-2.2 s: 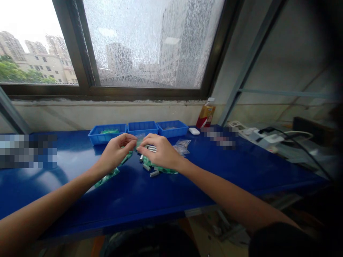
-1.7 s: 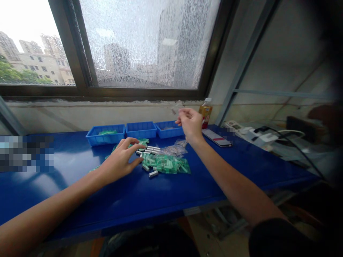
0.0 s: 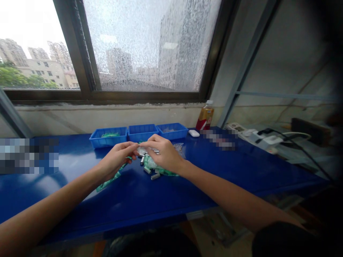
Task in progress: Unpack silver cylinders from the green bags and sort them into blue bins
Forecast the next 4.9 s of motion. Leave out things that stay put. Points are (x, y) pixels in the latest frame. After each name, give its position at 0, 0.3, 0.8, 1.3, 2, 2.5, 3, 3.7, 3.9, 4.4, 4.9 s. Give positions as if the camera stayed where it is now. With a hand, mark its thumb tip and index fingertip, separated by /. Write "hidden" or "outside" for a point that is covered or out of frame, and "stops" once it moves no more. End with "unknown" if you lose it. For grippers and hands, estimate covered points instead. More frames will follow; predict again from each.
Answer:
small clear plastic bag with metal part: (140, 149) (138, 148) (139, 150) (140, 142) (143, 150) (140, 147) (140, 140) (144, 151) (143, 150) (143, 150) (143, 145)
left hand: (139, 143)/(140, 150) (136, 144)/(135, 144) (136, 143)/(136, 142) (142, 148)/(141, 152) (141, 150)/(142, 152) (137, 146)/(138, 146) (138, 148)/(142, 148) (142, 151)/(142, 152) (143, 149)/(142, 150) (142, 152)/(142, 147) (135, 149)/(143, 144)
right hand: (147, 148)/(138, 147) (144, 150)/(141, 147) (143, 151)/(143, 151) (145, 144)/(146, 148) (143, 155)/(145, 159) (143, 147)/(145, 148) (146, 143)/(145, 144) (145, 159)/(138, 144) (145, 160)/(139, 143) (151, 152)/(142, 140) (147, 143)/(145, 142)

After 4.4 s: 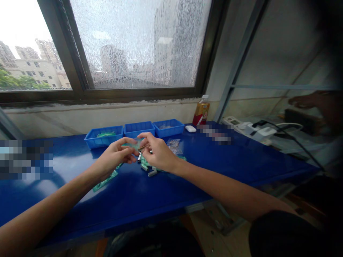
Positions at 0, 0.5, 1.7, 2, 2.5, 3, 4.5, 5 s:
small clear plastic bag with metal part: hidden hidden (150, 140) (137, 144) (136, 147) (136, 148) (134, 146) (138, 140)
left hand: (137, 150)/(137, 145) (131, 147)/(138, 142) (139, 152)/(142, 152) (131, 146)/(136, 143) (134, 144)/(134, 144) (135, 145)/(135, 146) (132, 141)/(131, 144) (135, 143)/(134, 146)
right hand: (146, 149)/(137, 138) (143, 141)/(141, 139) (153, 136)/(149, 137) (141, 145)/(138, 146) (142, 146)/(142, 149) (142, 146)/(139, 148) (137, 149)/(137, 150) (142, 137)/(143, 141)

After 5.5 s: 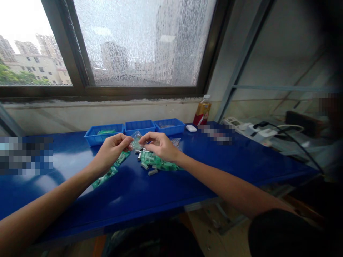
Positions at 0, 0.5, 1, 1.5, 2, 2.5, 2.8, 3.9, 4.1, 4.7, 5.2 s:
small clear plastic bag with metal part: (136, 140) (180, 100) hidden hidden hidden hidden hidden hidden hidden hidden hidden
small clear plastic bag with metal part: hidden hidden hidden (141, 139) (136, 142) (138, 140) (138, 140) (137, 145) (138, 144) (138, 147) (139, 144)
left hand: (134, 139)/(131, 146) (142, 158)/(143, 158) (145, 167)/(148, 164) (140, 149)/(140, 147) (138, 146)/(137, 150) (137, 148)/(137, 152) (137, 146)/(136, 152) (137, 148)/(135, 143) (137, 149)/(136, 146) (137, 143)/(136, 148) (139, 146)/(137, 150)
right hand: (144, 145)/(140, 144) (182, 106)/(183, 102) (172, 139)/(173, 134) (147, 140)/(147, 139) (138, 145)/(140, 145) (140, 146)/(141, 148) (139, 146)/(140, 149) (139, 148)/(139, 148) (139, 148)/(141, 149) (146, 147)/(138, 147) (141, 146)/(141, 140)

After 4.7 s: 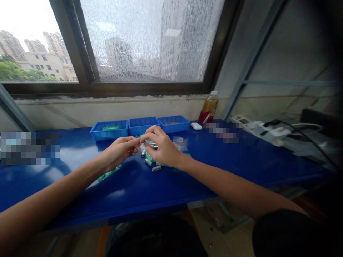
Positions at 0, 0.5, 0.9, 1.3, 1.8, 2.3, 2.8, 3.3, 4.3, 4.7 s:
small clear plastic bag with metal part: (143, 143) (143, 140) (143, 141) (140, 141) (143, 138) (142, 141) (141, 136) (171, 104) hidden hidden
small clear plastic bag with metal part: hidden hidden hidden hidden hidden hidden hidden hidden (163, 125) (139, 138)
left hand: (141, 139)/(141, 144) (143, 143)/(141, 146) (141, 141)/(140, 143) (135, 140)/(137, 142) (144, 144)/(145, 141) (142, 146)/(144, 148) (141, 139)/(141, 141) (141, 144)/(140, 149) (146, 146)/(148, 151) (135, 133)/(135, 137)
right hand: (150, 144)/(142, 143) (146, 143)/(146, 136) (151, 145)/(143, 138) (144, 140)/(143, 142) (145, 138)/(145, 139) (143, 141)/(143, 142) (153, 142)/(142, 140) (173, 109)/(169, 108) (167, 126)/(167, 126) (149, 143)/(142, 141)

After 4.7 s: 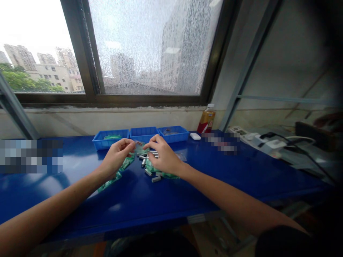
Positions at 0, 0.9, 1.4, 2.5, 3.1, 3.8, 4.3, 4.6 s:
small clear plastic bag with metal part: (139, 148) (139, 141) (142, 150) (171, 131) hidden hidden hidden hidden
small clear plastic bag with metal part: hidden hidden hidden hidden (158, 145) (144, 150) stops
left hand: (137, 143)/(136, 147) (137, 147)/(137, 149) (136, 142)/(140, 151) (148, 167)/(149, 164) (148, 165)/(149, 164) (141, 148)/(140, 148) (145, 152)/(143, 151) (144, 154)/(143, 153)
right hand: (149, 153)/(143, 151) (149, 150)/(143, 146) (149, 151)/(148, 153) (176, 135)/(175, 132) (160, 147)/(160, 146) (146, 153)/(147, 143) (146, 151)/(144, 147) (147, 155)/(147, 158)

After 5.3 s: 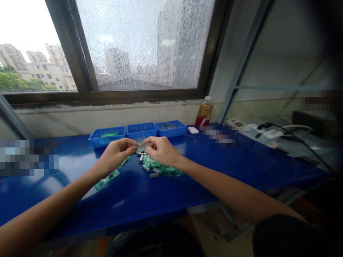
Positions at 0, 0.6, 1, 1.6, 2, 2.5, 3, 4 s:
left hand: (139, 148)/(138, 146) (137, 146)/(139, 146) (136, 144)/(136, 144) (136, 145)/(136, 144) (136, 146)/(136, 145) (137, 148)/(136, 146) (134, 137)/(143, 155) (136, 147)/(138, 144)

